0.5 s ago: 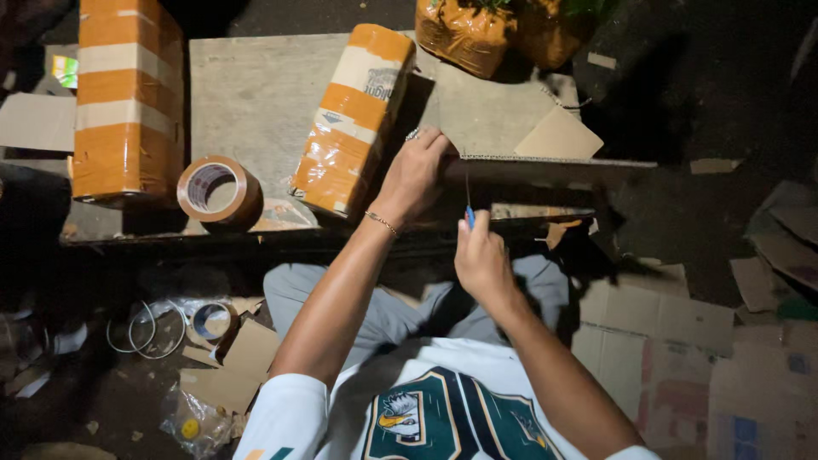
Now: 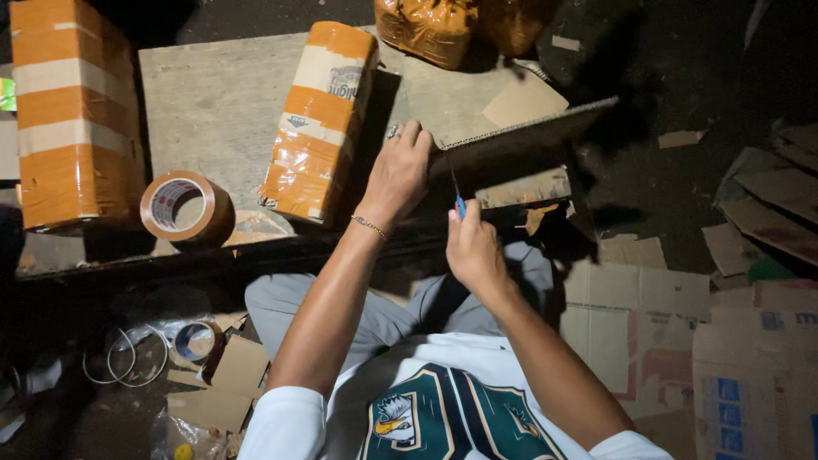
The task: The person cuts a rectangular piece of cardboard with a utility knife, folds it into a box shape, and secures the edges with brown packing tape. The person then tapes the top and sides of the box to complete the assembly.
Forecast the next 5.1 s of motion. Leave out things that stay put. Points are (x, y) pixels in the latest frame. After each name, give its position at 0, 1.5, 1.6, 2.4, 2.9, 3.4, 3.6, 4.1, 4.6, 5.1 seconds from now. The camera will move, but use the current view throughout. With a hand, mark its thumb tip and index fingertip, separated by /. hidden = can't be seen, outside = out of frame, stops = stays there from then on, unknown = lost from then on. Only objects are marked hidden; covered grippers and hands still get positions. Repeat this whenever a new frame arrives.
blue utility knife: (460, 206) (441, 161) (441, 161) (446, 180) (450, 193) hidden hidden hidden (468, 261) (455, 224)
left hand: (424, 155)/(427, 145) (427, 162)/(421, 152) (426, 162)/(421, 148) (429, 153)/(432, 135) (441, 151)/(439, 142) (451, 160)/(437, 140) (430, 157)/(432, 133) (426, 150)/(429, 132) (426, 138)/(433, 122) (442, 141)/(442, 136)
right hand: (450, 213)/(461, 213) (451, 189)/(457, 170) (451, 192)/(457, 175) (452, 223)/(463, 209) (451, 201)/(465, 200) (454, 190)/(458, 179) (453, 197)/(453, 198) (453, 213)/(462, 195) (453, 237)/(460, 252) (447, 225)/(459, 227)

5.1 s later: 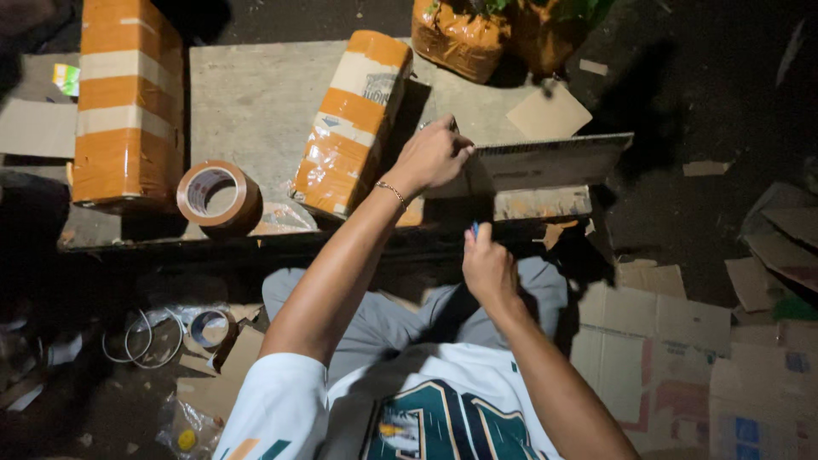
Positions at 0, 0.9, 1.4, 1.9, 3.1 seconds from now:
blue utility knife: (476, 231) hidden hidden hidden (469, 179)
long printed cardboard strip: (532, 166) (539, 162) (534, 162) (537, 166) (506, 181)
left hand: (468, 151)/(469, 147) (456, 170)/(471, 159) (462, 159)/(466, 149) (460, 164)/(464, 153) (423, 181)/(418, 175)
right hand: (467, 234)/(479, 237) (469, 213)/(472, 212) (468, 244)/(479, 228) (469, 243)/(480, 237) (441, 243)/(428, 233)

